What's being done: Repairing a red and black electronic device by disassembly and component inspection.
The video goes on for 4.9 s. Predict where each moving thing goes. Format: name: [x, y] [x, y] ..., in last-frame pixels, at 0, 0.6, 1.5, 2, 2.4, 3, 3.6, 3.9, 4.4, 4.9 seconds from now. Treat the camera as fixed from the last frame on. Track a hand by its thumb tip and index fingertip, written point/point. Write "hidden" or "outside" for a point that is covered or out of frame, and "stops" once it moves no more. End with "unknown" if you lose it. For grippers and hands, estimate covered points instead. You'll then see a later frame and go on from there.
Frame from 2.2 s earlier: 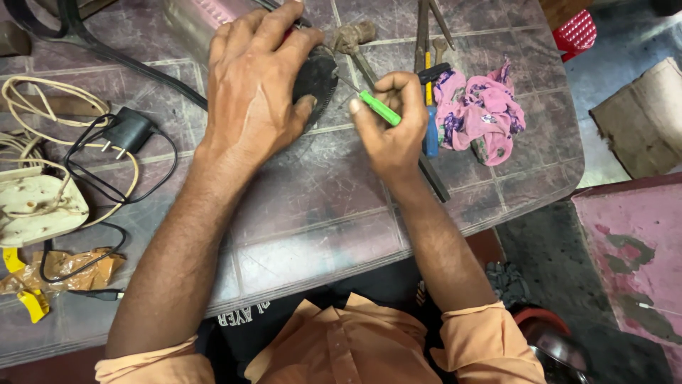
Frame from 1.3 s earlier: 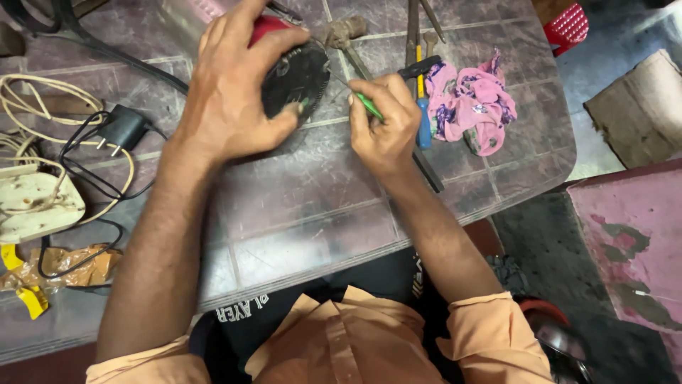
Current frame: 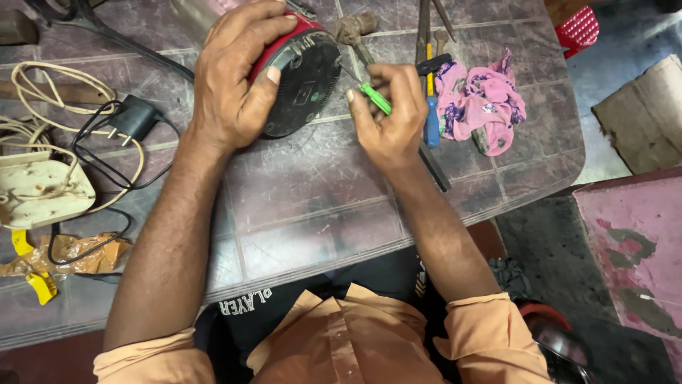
green-handled screwdriver: [370, 93] [409, 90] [394, 93] stops
red lantern body: [245, 23] [208, 22] [209, 36] [275, 48] [234, 59] [203, 58] [205, 56] [201, 52] [198, 59] [213, 60]
round black base with battery: [302, 87] [296, 85] [339, 61] [359, 91] [328, 87] [310, 90] [346, 77] [358, 72] [347, 77] [327, 92]
left hand: [281, 73]/[285, 25] [262, 67]/[277, 21] [334, 126]/[326, 28] [190, 59]/[194, 38] [215, 50]/[231, 32] [157, 33]/[244, 11] [135, 35]/[196, 4] [138, 35]/[207, 7] [142, 38]/[207, 13] [149, 28]/[200, 17]
right hand: [364, 89]/[369, 80] [403, 86]/[406, 74] [312, 96]/outside [347, 80]/[351, 16] [301, 124]/[336, 16] [310, 129]/[327, 26] [409, 72]/[338, 20] [437, 45]/[344, 18] [426, 49]/[328, 22] [390, 64]/[315, 50]

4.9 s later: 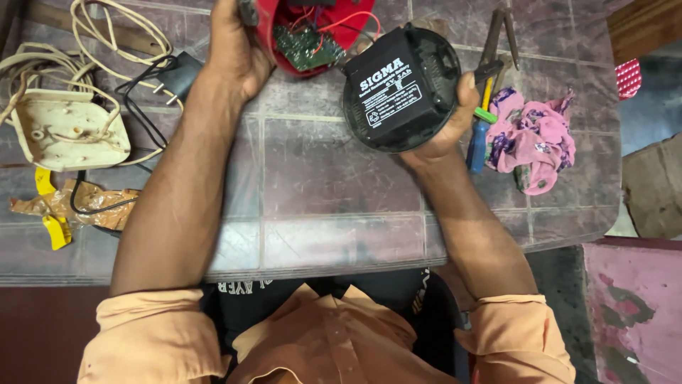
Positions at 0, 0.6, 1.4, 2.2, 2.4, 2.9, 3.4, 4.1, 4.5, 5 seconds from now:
red lantern body: [309, 27] [344, 25] stops
round black base with battery: [401, 87] [383, 93] [358, 56] [361, 76] [357, 56] [354, 51] [346, 43] [346, 45] [352, 44] [354, 43]
left hand: outside [317, 31]/[293, 5] [331, 122]/[342, 43] [336, 136]/[349, 45] [329, 98]/[334, 41] [291, 39]/[334, 38] [276, 30]/[319, 20] [278, 35]/[325, 27] [287, 37]/[329, 28] [289, 43]/[334, 36]
right hand: [478, 75]/[400, 42] [434, 93]/[401, 45] [442, 61]/[410, 37] [422, 69]/[406, 45] [434, 64]/[422, 28] [423, 57]/[423, 32] [416, 74]/[410, 68] [401, 86]/[407, 83] [401, 91]/[403, 84] [411, 87]/[417, 82]

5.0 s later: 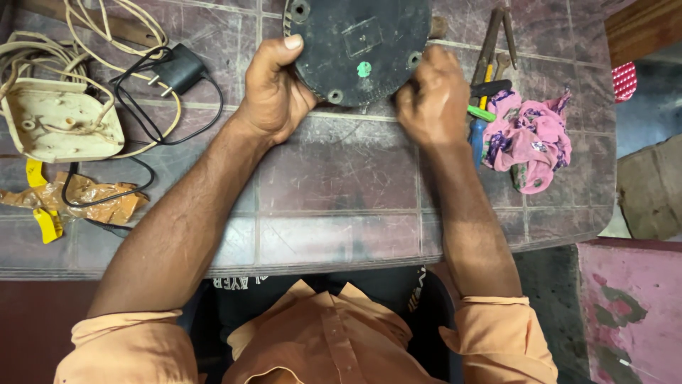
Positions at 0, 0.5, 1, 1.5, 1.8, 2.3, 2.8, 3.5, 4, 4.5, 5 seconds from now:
round black base with battery: [358, 41] [376, 56] [342, 79] [341, 87] [340, 96] [341, 98] [334, 103] [379, 53] [300, 20] [296, 18] [318, 15]
left hand: [293, 39]/[338, 32] [328, 89]/[344, 30] [288, 85]/[319, 24] [275, 78]/[320, 35] [293, 125]/[318, 40] [328, 125]/[323, 34] [314, 134]/[321, 54] [342, 47]/[342, 30] outside outside outside/[309, 8]
right hand: [413, 85]/[419, 80] [480, 51]/[385, 36] [381, 111]/[382, 40] [358, 142]/[375, 55] [376, 149]/[386, 69] [370, 135]/[383, 71] [371, 161]/[367, 78] [443, 41]/[424, 37] [447, 50]/[444, 39] [400, 76]/[400, 75] [376, 83]/[370, 73]

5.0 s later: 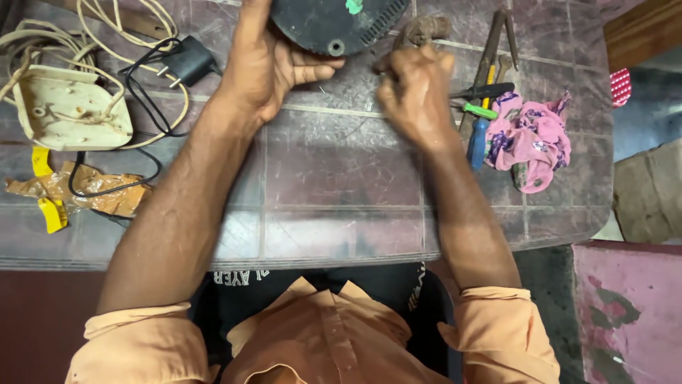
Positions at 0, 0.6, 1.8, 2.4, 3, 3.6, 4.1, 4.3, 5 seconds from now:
round black base with battery: [339, 15] [367, 15] [378, 25] [379, 28] [380, 31] [373, 30] [383, 33] [384, 32] [390, 42]
left hand: outside/[328, 7] [347, 22]/[340, 4] [347, 45]/[348, 28] [348, 47]/[351, 22] [350, 48]/[350, 23] [339, 48]/[351, 37] [352, 49]/[354, 35] [352, 47]/[354, 34] [358, 64]/[357, 43]
right hand: [389, 84]/[384, 74] [332, 98]/[324, 73] [296, 145]/[292, 130] [293, 159]/[290, 129] [294, 159]/[288, 129] [301, 147]/[308, 133] [304, 146]/[311, 134] stops

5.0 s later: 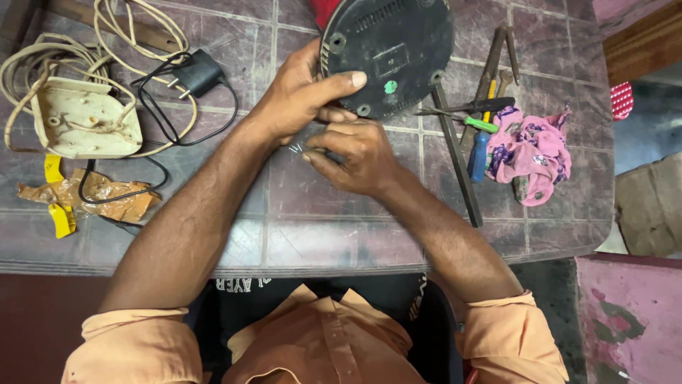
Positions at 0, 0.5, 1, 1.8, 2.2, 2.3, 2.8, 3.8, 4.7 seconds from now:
red lantern body: [323, 11] [323, 11] [323, 11] [323, 11] [323, 11] [323, 11] [323, 11] [323, 11] [340, 34]
round black base with battery: [388, 55] [387, 59] [397, 60] [400, 81] [395, 83] [398, 82] [411, 76] [394, 84] [376, 94]
left hand: [357, 76]/[356, 56] [357, 80]/[359, 57] [369, 92]/[359, 49] [364, 101]/[379, 54] [366, 108]/[382, 54] [369, 106]/[387, 51] [383, 112]/[408, 98] [369, 142]/[367, 47] [332, 44]/[318, 20]
right hand: [306, 156]/[311, 147] [305, 157]/[308, 147] [385, 131]/[390, 139] [473, 64]/[431, 31] [458, 75]/[437, 38] [458, 71]/[434, 38] [467, 65]/[437, 49] [440, 89]/[438, 32] [402, 83]/[414, 54]

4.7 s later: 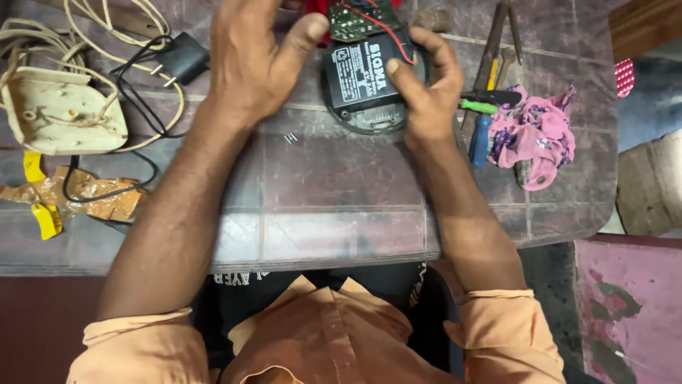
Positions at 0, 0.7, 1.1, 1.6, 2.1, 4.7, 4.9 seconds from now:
red lantern body: [325, 11] [390, 12] hidden hidden hidden hidden hidden
round black base with battery: [371, 77] [341, 42] [332, 43] [296, 23] [276, 28] hidden hidden
left hand: [318, 23]/outside [313, 73]/outside [273, 58]/[259, 28] [230, 7]/[209, 5] outside/[218, 7] [291, 171]/[282, 160] [304, 171]/[297, 159]
right hand: [398, 64]/[412, 32] [436, 43]/[360, 37] [343, 89]/[374, 21] [521, 23]/[515, 36] [429, 62]/[437, 45] unknown

